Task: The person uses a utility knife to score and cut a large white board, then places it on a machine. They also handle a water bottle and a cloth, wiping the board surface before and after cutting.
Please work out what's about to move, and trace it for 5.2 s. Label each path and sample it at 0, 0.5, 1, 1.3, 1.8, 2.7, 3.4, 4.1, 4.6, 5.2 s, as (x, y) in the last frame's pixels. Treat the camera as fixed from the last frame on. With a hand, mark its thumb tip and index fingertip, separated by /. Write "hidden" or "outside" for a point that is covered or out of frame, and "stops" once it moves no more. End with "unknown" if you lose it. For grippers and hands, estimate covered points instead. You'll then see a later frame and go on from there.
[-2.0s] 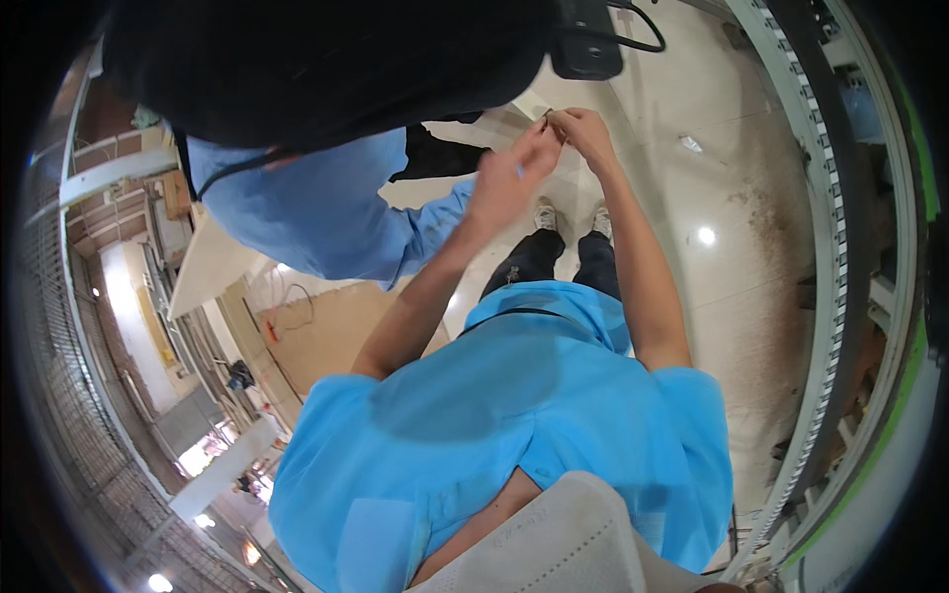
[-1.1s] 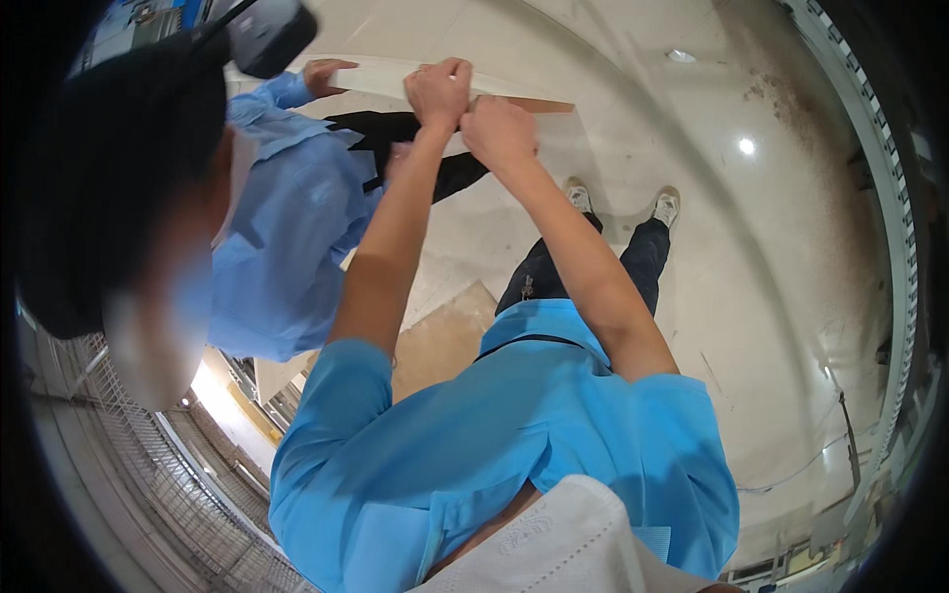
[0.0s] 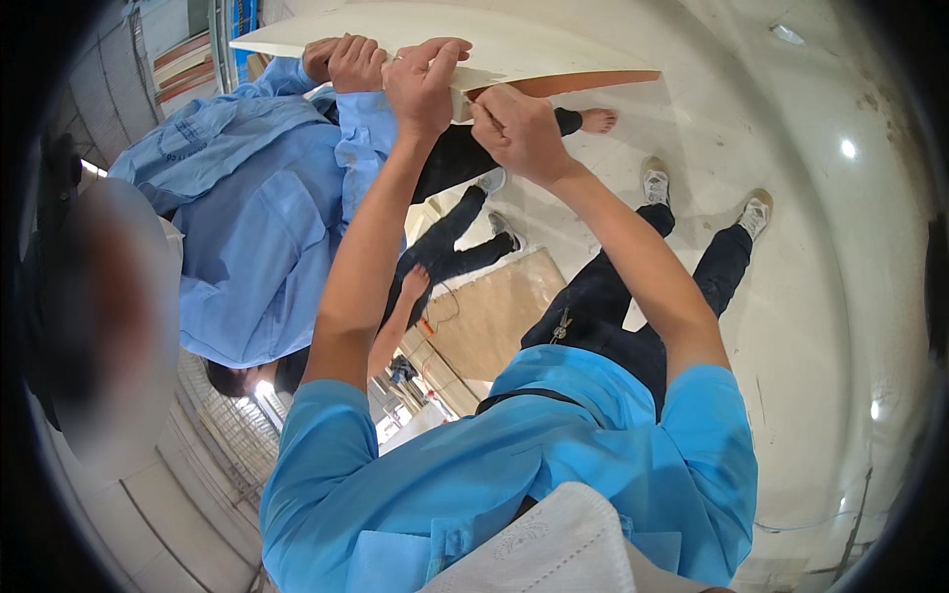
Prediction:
large white hollow-core board: (460, 39) (471, 36) (461, 54) (445, 67) (446, 45) (477, 46) (475, 71) (458, 81) (429, 95) (428, 98)
long brown edge banding strip: (571, 80) (575, 78) (585, 76) (585, 76) (585, 76) (590, 74) (598, 82) (669, 131) (626, 84) (882, 352)
short brown edge banding piece: hidden hidden (489, 111) (843, 310) (737, 186) (714, 73) stops
left hand: (454, 47)/(466, 46) (453, 46)/(466, 48) (434, 49)/(448, 56) (425, 44)/(439, 50) (422, 50)/(438, 55) (443, 48)/(455, 50) (439, 55)/(451, 59) (434, 56)/(447, 63) (406, 66)/(417, 77) (413, 59)/(419, 66)
right hand: (482, 114)/(493, 120) (463, 116)/(485, 121) (526, 115)/(521, 124) (800, 278)/(797, 269) (759, 235)/(763, 215) (512, 99)/(512, 113) (584, 127)/(591, 138) (744, 200)/(751, 191) (620, 100)/(619, 104) (841, 353)/(845, 342)

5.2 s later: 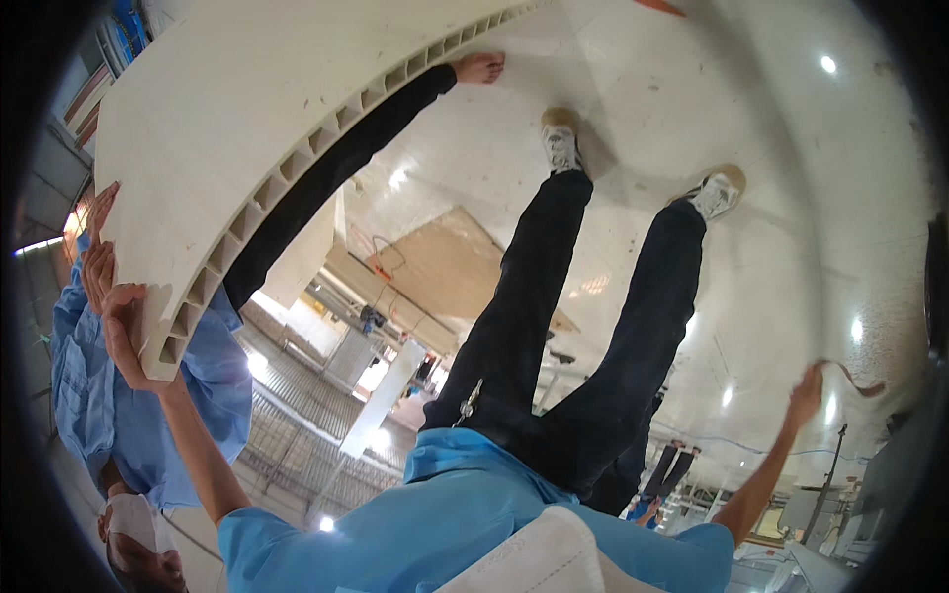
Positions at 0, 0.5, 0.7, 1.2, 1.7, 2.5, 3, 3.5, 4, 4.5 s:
large white hollow-core board: (259, 119) (259, 123) (266, 123) (323, 86) (188, 51) stops
long brown edge banding strip: (854, 382) (728, 96) (703, 43) (651, 175) (803, 267) (300, 306) (392, 169) stops
short brown edge banding piece: (660, 6) (660, 6) (663, 5) hidden hidden (283, 360) (362, 157) stops
left hand: (119, 327)/(137, 281) (136, 264)/(147, 227) (149, 247)/(157, 213) (132, 285)/(129, 250) (274, 389)/(220, 355) (411, 322)/(419, 313) (417, 295)/(428, 292) (362, 255)/(374, 253) (358, 252)/(369, 248) (311, 231)/(319, 227)
right hand: (806, 370)/(814, 355) (635, 53)/(652, 46) outside (685, 155)/(703, 149) (800, 356)/(812, 359) (337, 325)/(332, 305) (450, 325)/(478, 318) (414, 331)/(438, 320) (410, 307)/(432, 298) (370, 294)/(377, 292)

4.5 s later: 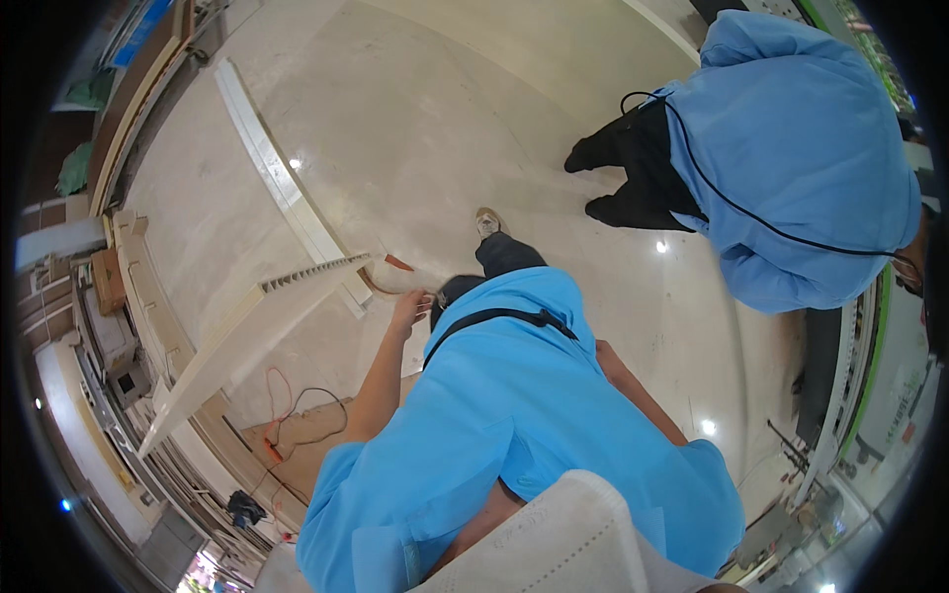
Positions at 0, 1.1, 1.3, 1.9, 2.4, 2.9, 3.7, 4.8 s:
large white hollow-core board: (571, 44) (571, 44) (571, 44) (571, 44) (571, 44) outside (420, 6) (555, 1)
yellow utility knife: hidden hidden (559, 291) (370, 28) outside outside outside outside
left hand: (421, 289)/(427, 291) (426, 181)/(427, 188) (410, 158)/(414, 165) (291, 114)/(299, 121) (255, 49)/(261, 55) outside outside outside
right hand: (580, 347)/(573, 352) (525, 354)/(523, 352) (572, 278)/(572, 275) (363, 21)/(365, 26) outside outside outside outside

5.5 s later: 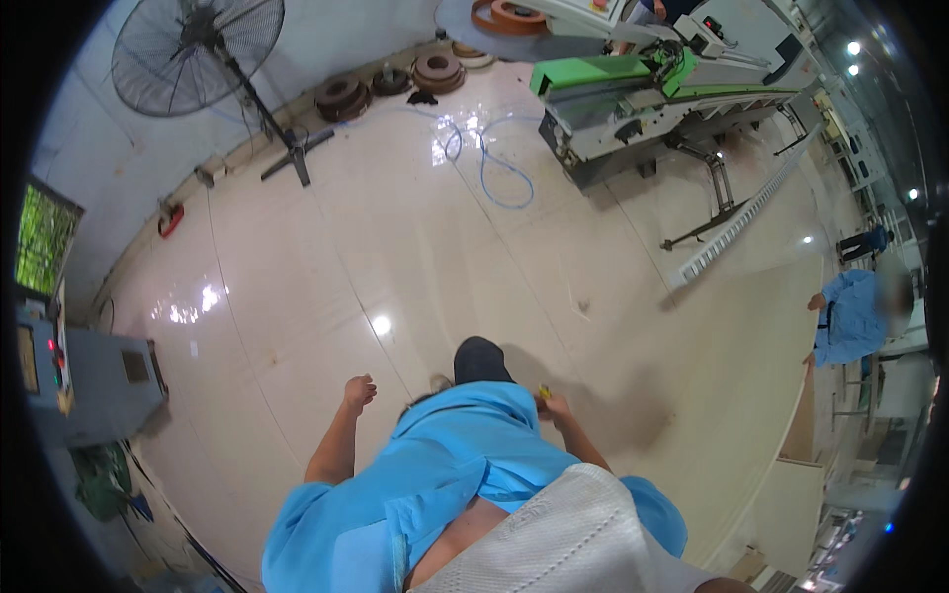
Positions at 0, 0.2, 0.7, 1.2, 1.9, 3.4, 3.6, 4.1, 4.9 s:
yellow utility knife: (546, 393) (534, 364) (438, 119) (404, 73) (434, 8) (371, 54) outside outside (415, 74)
clear plastic water bottle: (389, 73) (389, 73) (389, 73) (389, 73) (389, 73) (392, 69) (396, 55) (396, 47) (419, 70)
left hand: (370, 375)/(373, 379) (372, 283)/(374, 287) (440, 133)/(440, 127) (409, 79)/(405, 84) (436, 8)/(439, 13) (377, 54)/(378, 57) outside outside (392, 84)/(428, 85)
right hand: (536, 390)/(535, 396) (527, 360)/(529, 367) (439, 112)/(446, 122) (436, 81)/(440, 85) (461, 4)/(461, 6) (390, 74)/(394, 71) (391, 58)/(396, 56) (387, 46)/(396, 44) (420, 45)/(434, 46)

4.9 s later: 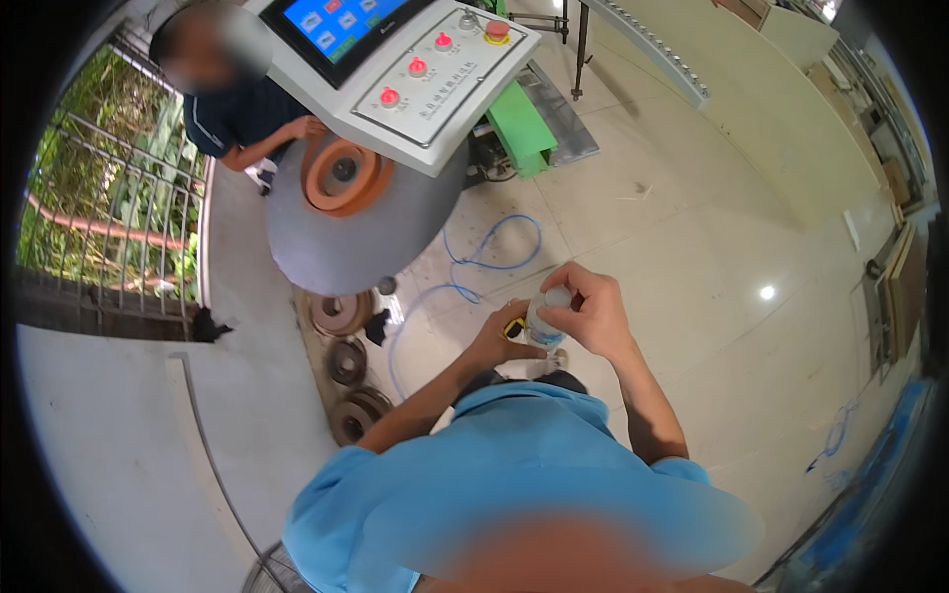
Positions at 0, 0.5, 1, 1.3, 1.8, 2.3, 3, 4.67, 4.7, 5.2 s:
yellow utility knife: (515, 328) (559, 225) (563, 207) (578, 220) (580, 243) (597, 177) (615, 242) (628, 279) (627, 283) (585, 385)
clear plastic water bottle: (547, 319) (592, 200) (588, 173) (590, 175) (591, 202) (592, 118) (570, 105) (561, 82) (567, 89) (591, 175)
left hand: (537, 361)/(541, 309) (594, 247)/(582, 207) (597, 215)/(567, 188) (612, 208)/(573, 193) (612, 227)/(575, 216) (609, 158)/(596, 160) (598, 225)/(595, 231) (614, 263)/(618, 268) (613, 268)/(616, 273) (568, 371)/(570, 367)
right hand: (541, 312)/(545, 289) (622, 210)/(619, 195) (564, 64)/(551, 55) (378, 53)/(354, 41) (524, 39)/(508, 30) (624, 160)/(590, 134) (588, 133)/(576, 122) (574, 95)/(570, 94) (580, 101)/(575, 100) (605, 190)/(595, 183)

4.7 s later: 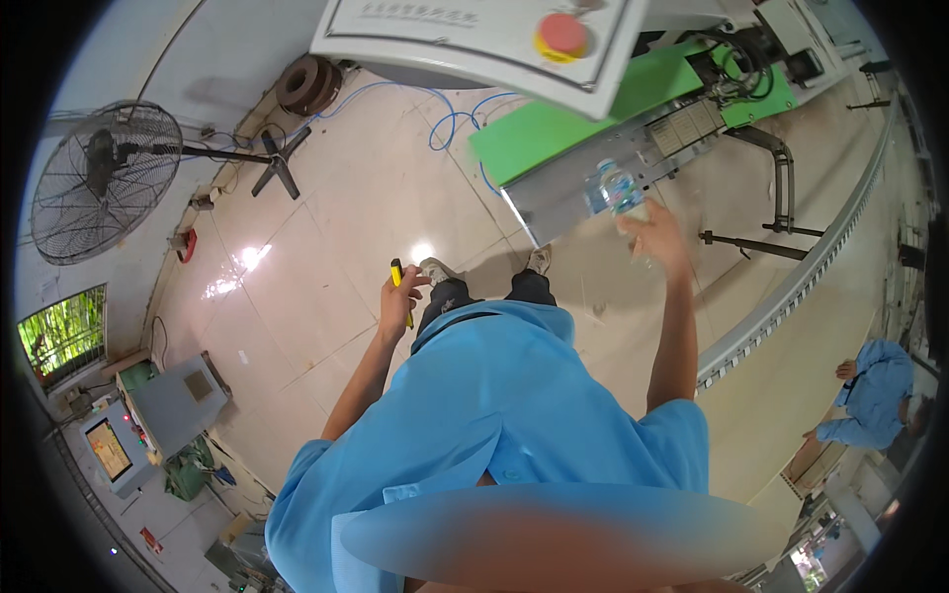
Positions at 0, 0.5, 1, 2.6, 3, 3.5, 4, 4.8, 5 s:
yellow utility knife: (400, 285) (311, 259) (260, 131) (332, 72) (341, 131) (351, 211) (422, 137) (350, 211) (361, 207)
clear plastic water bottle: (621, 193) (458, 225) (260, 103) (330, 37) (321, 44) hidden hidden hidden hidden
black cloth: hidden (393, 59) (393, 59) (393, 116) (361, 138) (371, 220) (551, 168) (682, 91) (639, 107)
left hand: (409, 266)/(418, 272) (315, 240)/(328, 242) (276, 123)/(271, 112) (336, 76)/(330, 66) (342, 135)/(351, 132) (355, 231)/(352, 230) (429, 158)/(429, 162) (373, 208)/(373, 214) (383, 205)/(382, 211)
right hand: (624, 216)/(632, 211) (482, 249)/(501, 237) (307, 136)/(312, 106) (386, 116)/(389, 117) (367, 135)/(363, 132) (356, 231)/(374, 229) (517, 183)/(533, 186) (680, 87)/(670, 88) (615, 108)/(618, 107)

